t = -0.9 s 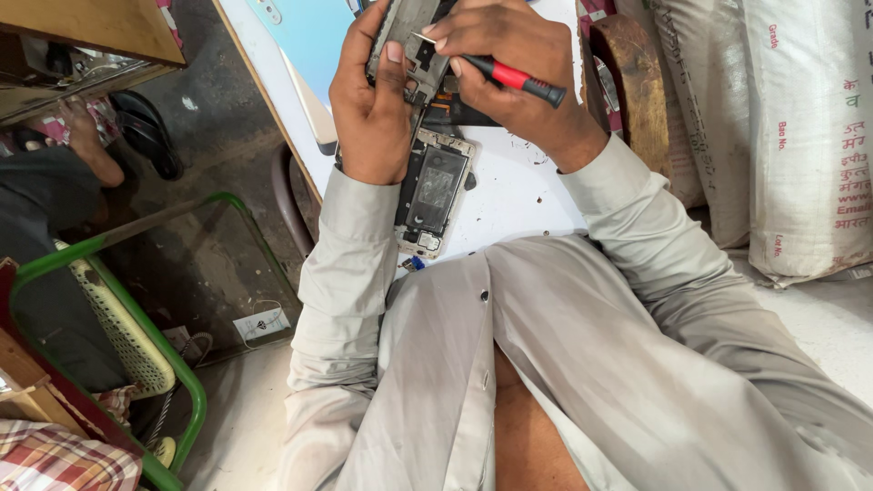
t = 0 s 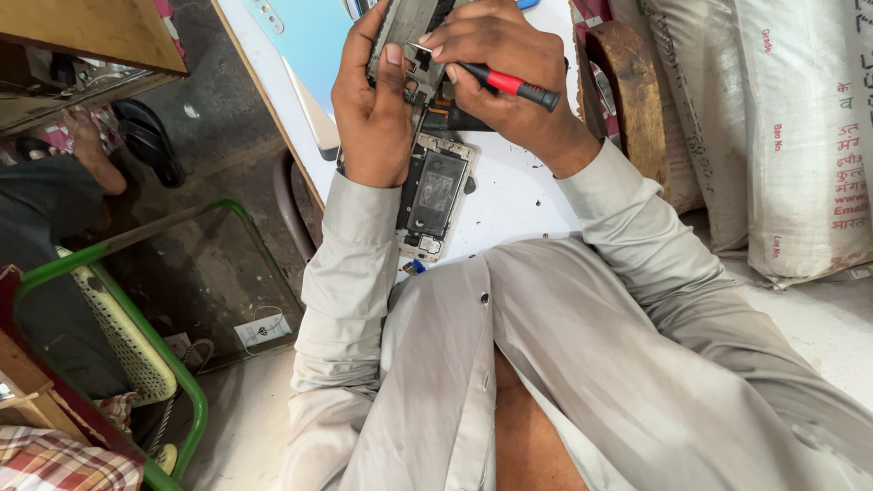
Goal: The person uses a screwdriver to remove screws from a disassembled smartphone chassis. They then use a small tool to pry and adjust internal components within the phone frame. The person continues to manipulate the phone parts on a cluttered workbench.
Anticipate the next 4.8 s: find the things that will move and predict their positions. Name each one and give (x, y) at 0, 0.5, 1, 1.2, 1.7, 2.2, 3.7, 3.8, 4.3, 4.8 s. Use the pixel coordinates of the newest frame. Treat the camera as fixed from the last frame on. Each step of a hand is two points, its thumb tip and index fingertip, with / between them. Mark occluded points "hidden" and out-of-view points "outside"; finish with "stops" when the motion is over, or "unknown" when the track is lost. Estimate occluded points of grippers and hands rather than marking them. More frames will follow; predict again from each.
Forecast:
gray smartphone chassis: (413, 38) (422, 29) (432, 11) (434, 13) (432, 10) (431, 9) (436, 1) stops
red and black screwdriver: (498, 79) (491, 87) (497, 78) (491, 89) (488, 104) (487, 106) (481, 107) (480, 113) (481, 104) (486, 104)
left hand: (397, 49)/(389, 11) (395, 51)/(388, 8) (396, 53)/(389, 13) (395, 54)/(391, 14) (397, 56)/(392, 16) (397, 57)/(393, 18) (378, 51)/(394, 10) stops
right hand: (455, 68)/(446, 54) (452, 75)/(443, 63) (453, 69)/(449, 57) (449, 78)/(446, 63) (448, 90)/(446, 76) (449, 92)/(444, 77) (443, 93)/(432, 81) (445, 90)/(433, 76) (450, 80)/(436, 59) (454, 76)/(444, 63)

